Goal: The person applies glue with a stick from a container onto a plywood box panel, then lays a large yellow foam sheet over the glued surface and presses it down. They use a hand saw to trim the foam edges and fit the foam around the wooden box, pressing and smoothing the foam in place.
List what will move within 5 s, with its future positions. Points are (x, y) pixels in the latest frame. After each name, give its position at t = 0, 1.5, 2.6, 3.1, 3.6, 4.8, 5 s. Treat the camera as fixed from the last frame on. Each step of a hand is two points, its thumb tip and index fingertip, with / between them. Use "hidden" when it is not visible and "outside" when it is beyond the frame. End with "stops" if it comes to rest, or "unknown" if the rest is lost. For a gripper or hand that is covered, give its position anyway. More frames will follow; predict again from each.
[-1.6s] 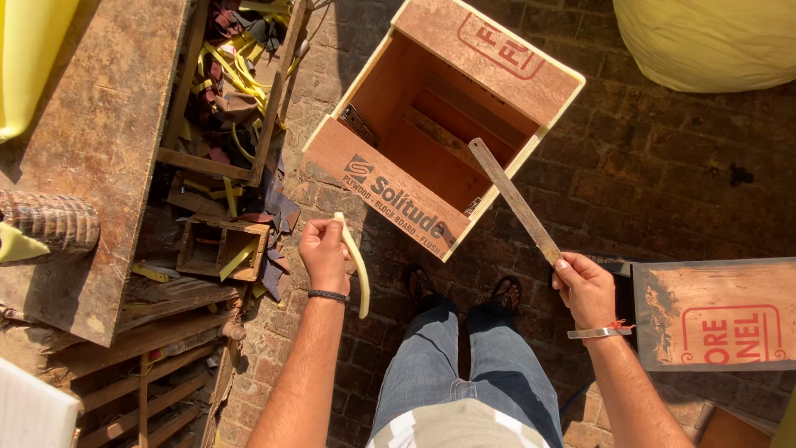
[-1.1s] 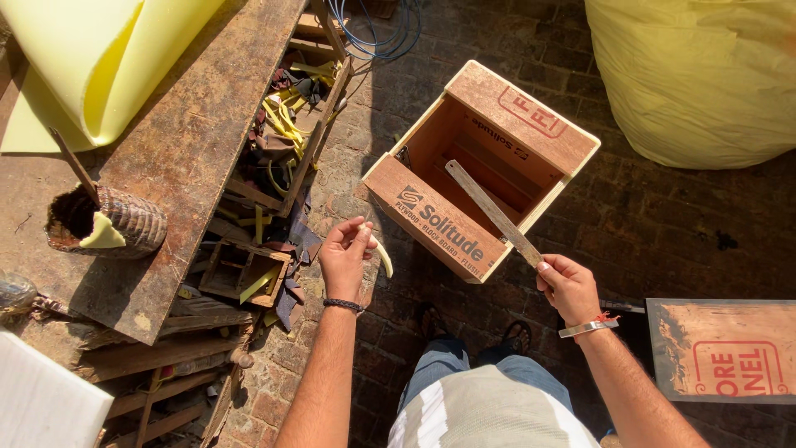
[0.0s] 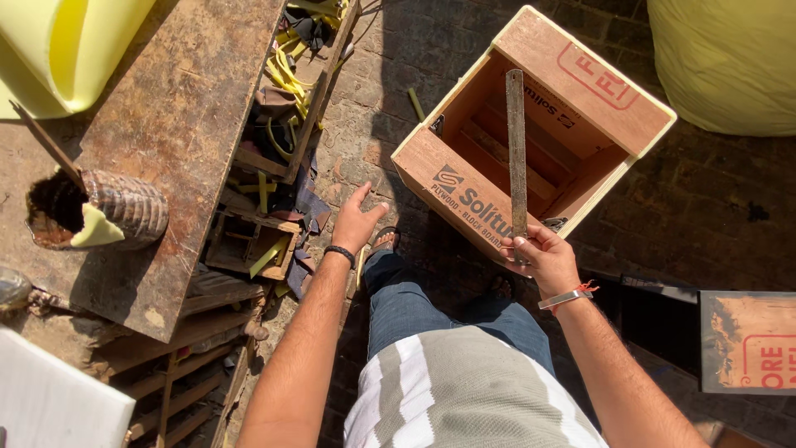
metal saw blade: (517, 159) (426, 166) (401, 195) (445, 196) (437, 202) (596, 325) (632, 315)
short yellow foam offcut: hidden hidden hidden (416, 170) (390, 178) hidden hidden
left hand: (388, 204)/(370, 180) (405, 135)/(419, 139) (388, 137)/(403, 145) (423, 172)/(417, 165) (390, 176)/(391, 176) (479, 236)/(485, 233) (489, 232)/(494, 229)
right hand: (519, 238)/(515, 229) (386, 209)/(380, 210) (364, 238)/(360, 238) (411, 245)/(408, 243) (410, 253)/(406, 250) (532, 351)/(528, 343) (567, 347)/(561, 339)

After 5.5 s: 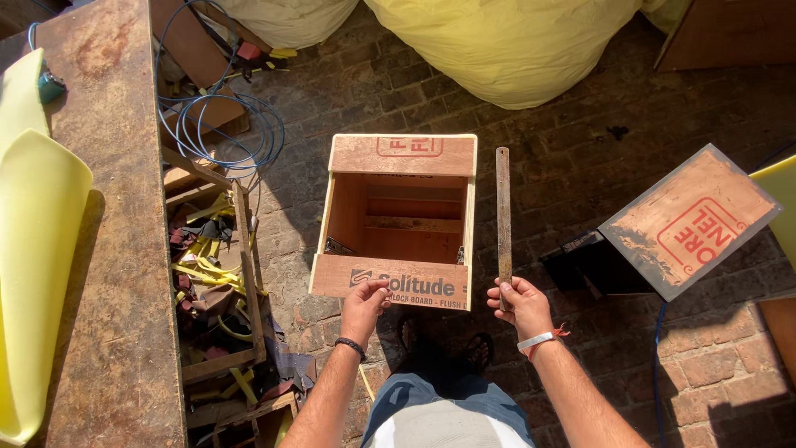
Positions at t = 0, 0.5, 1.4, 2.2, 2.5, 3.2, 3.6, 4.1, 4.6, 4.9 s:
metal saw blade: (504, 220) (443, 194) (391, 219) (370, 227) (367, 245) (333, 258) (331, 258) (328, 260) (332, 261) (340, 258)
foam-covered plywood box: (396, 221) (396, 221) (385, 217) (376, 205) (375, 205) (366, 205) (371, 194) (371, 194) (388, 215) (415, 228)
left hand: (385, 289)/(388, 285) (439, 247)/(449, 248) (422, 232)/(428, 233) (402, 232)/(410, 233) (399, 246)/(407, 246) (378, 256)/(387, 255) (374, 257)/(382, 255) (362, 274)/(371, 273) (356, 282)/(366, 282) (362, 280)/(370, 284)
right hand: (503, 284)/(495, 283) (453, 260)/(447, 262) (448, 176)/(449, 156) (432, 156)/(426, 131) (395, 155)/(383, 129) (373, 144)/(369, 123) (391, 180)/(386, 183) (407, 230)/(406, 237) (406, 282)/(424, 281) (444, 271)/(470, 289)

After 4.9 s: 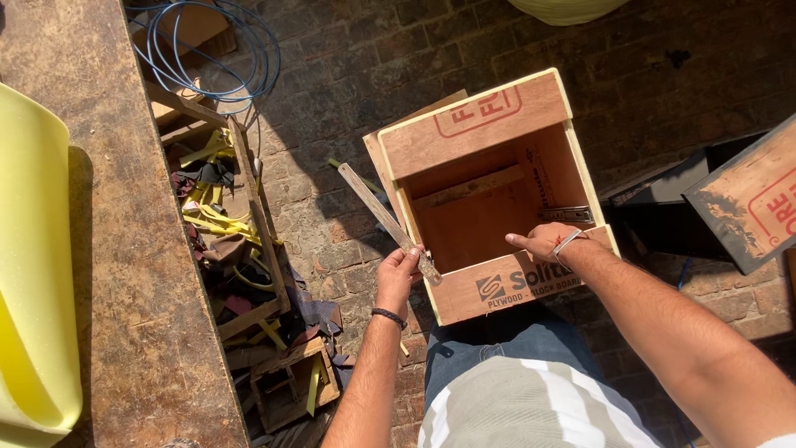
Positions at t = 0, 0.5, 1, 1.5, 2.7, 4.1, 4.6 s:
metal saw blade: (388, 223) (381, 235) (367, 288) (369, 356) (444, 380) (437, 361) (443, 298)
foam-covered plywood box: (493, 197) (492, 190) (500, 222) (529, 304) (555, 319) (502, 309) (500, 302)
left hand: (415, 249)/(424, 252) (415, 263)/(423, 260) (402, 308)/(411, 309) (390, 369)/(397, 369) (461, 412)/(469, 415) (452, 382)/(458, 384) (461, 331)/(465, 324)
right hand: (508, 238)/(531, 255) (482, 135)/(481, 143) (523, 140)/(493, 149) (598, 309)/(566, 281) (620, 361)/(592, 341) (482, 356)/(478, 365) (550, 270)/(554, 271)

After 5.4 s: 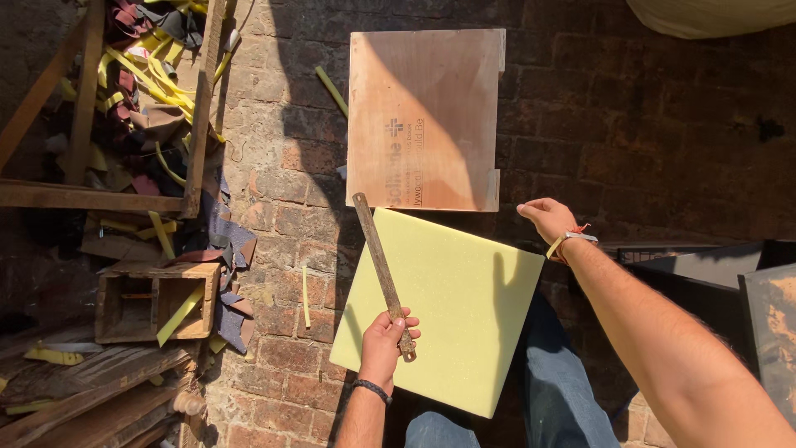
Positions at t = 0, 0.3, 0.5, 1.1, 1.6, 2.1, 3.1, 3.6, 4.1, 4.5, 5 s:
metal saw blade: (384, 275) (392, 252) (406, 256) (387, 278) (342, 293) outside (166, 358) (194, 284) (54, 328) outside outside
bare plywood box: (424, 121) (424, 121) (425, 125) (439, 90) (557, 47) (429, 204) (438, 276) (435, 284) (454, 270) (428, 57) (392, 27)
left hand: (401, 322)/(411, 316) (420, 291)/(428, 285) (436, 290)/(442, 284) (434, 307)/(440, 298) (389, 323)/(402, 305) (327, 414)/(332, 399) (252, 381)/(263, 369) (254, 313)/(266, 309) (233, 344)/(244, 333) (93, 166)/(100, 154) (151, 58)/(156, 48)
right hand: (519, 209)/(526, 209) (483, 131)/(500, 125) (466, 112)/(479, 118) (443, 42)/(451, 44) (528, 48)/(536, 35) (390, 297)/(393, 260) (575, 211)/(590, 176) (476, 218)/(579, 121) (595, 207)/outside unknown

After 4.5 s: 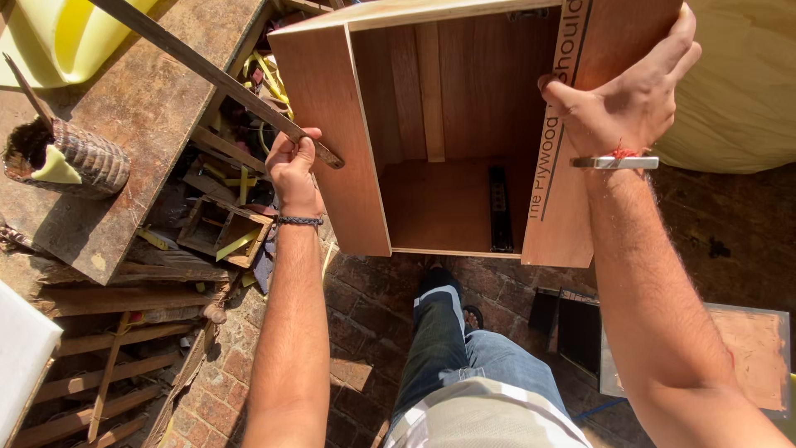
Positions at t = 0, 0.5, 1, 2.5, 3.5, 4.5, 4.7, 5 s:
metal saw blade: (218, 78) (274, 46) (267, 54) (246, 161) (72, 242) stops
bare plywood box: (460, 131) (435, 74) (424, 44) (439, 132) stops
crusty glue container: (67, 158) (67, 158) (67, 158) (67, 158) (67, 158) (87, 112) (142, 92) (237, 87)
wooden glue stick: (29, 92) (29, 92) (29, 92) (29, 92) (57, 98) (135, 86) (221, 105) (325, 128)
left hand: (308, 135)/(313, 131) (326, 93)/(330, 90) (327, 80)/(329, 74) (252, 206)/(266, 206) (78, 185)/(134, 192) (117, 132)/(129, 165) (163, 114)/(174, 149) (243, 107)/(252, 137)
right hand: (562, 89)/(688, 5) (499, 13)/outside (491, 23)/outside (439, 146)/(441, 139) (56, 111)/(49, 99) (167, 91)/(168, 82) (261, 134)/(258, 120) (355, 190)/(371, 178)

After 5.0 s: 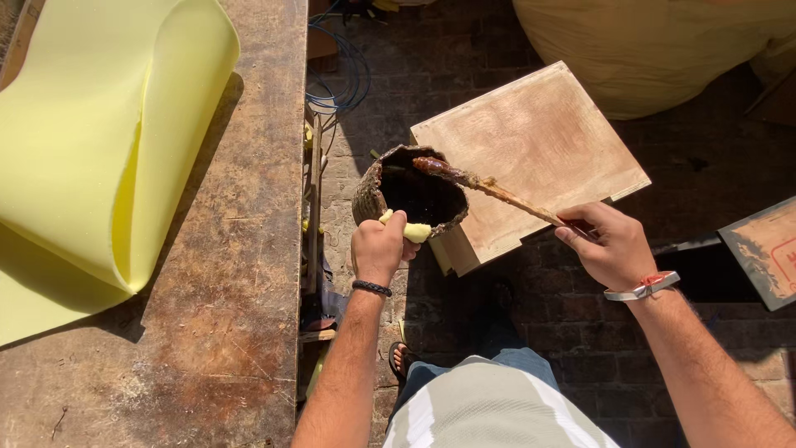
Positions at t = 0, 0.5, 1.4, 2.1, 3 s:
crusty glue container: (413, 194) (465, 148) (458, 156) (405, 193) (422, 239)
wooden glue stick: (500, 194) (547, 140) (581, 100) (447, 146) (528, 268)
left hand: (400, 212)/(412, 237) (443, 172)/(452, 198) (442, 182)/(452, 208) (393, 223)/(412, 241) (401, 261)/(415, 278)
right hand: (558, 232)/(562, 216) (570, 182)/(574, 174) (599, 130)/(606, 130) (470, 166)/(476, 164) (559, 299)/(565, 290)

